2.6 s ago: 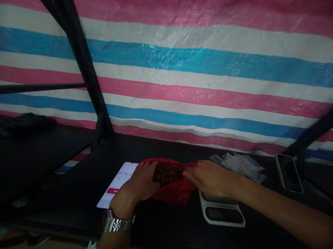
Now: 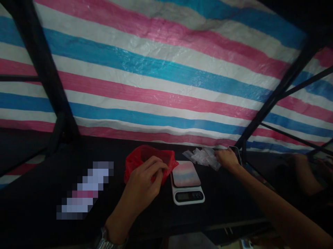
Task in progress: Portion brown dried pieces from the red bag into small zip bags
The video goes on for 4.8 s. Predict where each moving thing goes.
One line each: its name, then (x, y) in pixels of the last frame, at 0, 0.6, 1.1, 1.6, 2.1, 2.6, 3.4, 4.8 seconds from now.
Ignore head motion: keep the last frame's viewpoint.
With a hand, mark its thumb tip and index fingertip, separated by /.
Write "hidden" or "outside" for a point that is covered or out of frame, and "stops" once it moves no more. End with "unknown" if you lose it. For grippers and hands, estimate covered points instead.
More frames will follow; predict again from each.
small clear zip bag: hidden hidden hidden (143, 178) (145, 172) (143, 164) (137, 168) (120, 170)
left hand: (161, 166)/(168, 171) (153, 167)/(160, 171) (175, 182)/(178, 162) (155, 182)/(155, 162) (154, 176)/(159, 173) (144, 162)/(154, 164) (146, 167)/(147, 167) (133, 168)/(126, 164)
right hand: (218, 154)/(216, 155) (218, 153)/(217, 155) (169, 180)/(167, 181) (151, 171)/(145, 170) (150, 163)/(145, 163) (142, 179)/(137, 179) (157, 168)/(153, 159) (150, 172)/(142, 168)

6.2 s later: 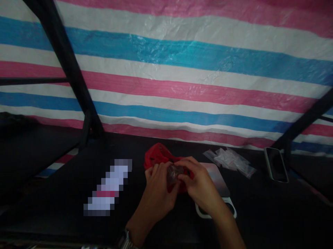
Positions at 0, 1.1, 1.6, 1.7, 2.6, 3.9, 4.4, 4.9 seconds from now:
small clear zip bag: (172, 174) (148, 169) (150, 173) (150, 173) (169, 173) (147, 176) (164, 173) (164, 172)
small clear plastic scoop: (179, 170) (175, 170) (171, 173) (171, 173) hidden (172, 174) (171, 168) (172, 168)
left hand: (175, 179)/(174, 166) (153, 167)/(148, 161) (150, 163)/(154, 164) (151, 163)/(154, 163) (169, 175)/(168, 161) (144, 165)/(149, 165) (164, 175)/(161, 162) (164, 176)/(161, 161)
right hand: (182, 175)/(172, 167) (181, 176)/(170, 166) (176, 176)/(163, 168) (174, 177)/(162, 169) (181, 173)/(161, 165) (170, 177)/(160, 170) (175, 171)/(164, 163) (177, 167)/(159, 163)

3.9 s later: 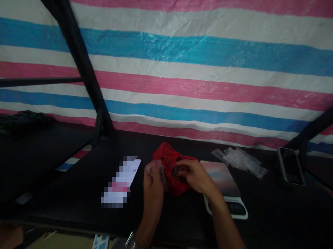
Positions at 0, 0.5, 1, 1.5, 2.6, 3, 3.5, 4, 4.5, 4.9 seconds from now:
small clear zip bag: (157, 172) (173, 170) (173, 169) (154, 166) (173, 170) (172, 168) (165, 167) (186, 170) (195, 176) (219, 178)
small clear plastic scoop: (181, 171) (181, 165) (181, 166) (181, 166) (179, 164) hidden hidden hidden hidden hidden
left hand: (154, 162)/(158, 162) (174, 172)/(169, 159) (174, 173)/(170, 158) (157, 162)/(156, 159) (176, 172)/(172, 160) (175, 171)/(170, 158) (169, 169)/(159, 155) (180, 161)/(181, 161) (188, 163)/(190, 163) (189, 169)/(195, 166)
right hand: (179, 174)/(169, 167) (185, 168)/(174, 160) (187, 164)/(170, 160) (187, 169)/(178, 162) (186, 165)/(172, 160) (187, 159)/(176, 155) (175, 165)/(170, 162) (192, 162)/(188, 160) (200, 164)/(196, 164) (224, 164)/(222, 163)

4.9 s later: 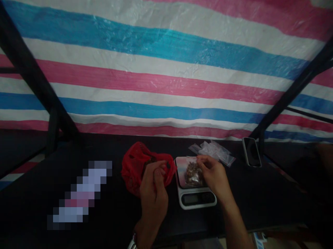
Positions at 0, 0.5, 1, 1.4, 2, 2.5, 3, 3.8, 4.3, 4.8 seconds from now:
small clear zip bag: (193, 173) (193, 173) (193, 173) (193, 173) (195, 170) (186, 161) (154, 163) (128, 167) (129, 166) (123, 164)
left hand: (157, 168)/(165, 164) (165, 180)/(175, 177) (152, 178)/(163, 177) (155, 180)/(164, 179) (198, 169)/(190, 159) (193, 168)/(183, 149) (166, 167)/(155, 159) (144, 172)/(124, 157) (144, 171)/(126, 156) (143, 168)/(119, 154)
right hand: (196, 158)/(195, 158) (208, 155)/(203, 158) (201, 158)/(198, 160) (206, 185)/(203, 154) (206, 195)/(203, 159) (206, 197)/(202, 158) (214, 194)/(212, 159) (213, 193)/(211, 160) (213, 195)/(209, 160) (214, 191)/(212, 157)

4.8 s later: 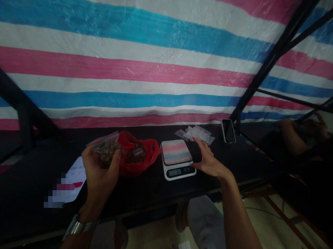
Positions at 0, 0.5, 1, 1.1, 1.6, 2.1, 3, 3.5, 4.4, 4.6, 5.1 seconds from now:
small clear zip bag: (106, 150) (93, 149) (100, 149) (102, 149) (116, 146) (118, 147) (171, 148) (171, 148) (172, 147) (162, 141) (139, 160)
left hand: (126, 151)/(100, 141) (114, 152)/(89, 141) (124, 150)/(95, 138) (126, 150)/(97, 138) (132, 149)/(111, 135) (132, 149)/(114, 135) (145, 161)/(152, 157) (131, 156)/(137, 152) (129, 154)/(134, 151) (142, 154)/(144, 146) (140, 156)/(143, 155)
right hand: (194, 165)/(191, 138) (193, 169)/(189, 142) (193, 166)/(190, 143) (192, 165)/(191, 144) (192, 166)/(191, 144) (193, 164)/(189, 146) (186, 135)/(185, 134) (187, 135)/(184, 135) (176, 137)/(175, 140) (170, 133)/(169, 136) (138, 146)/(135, 144)

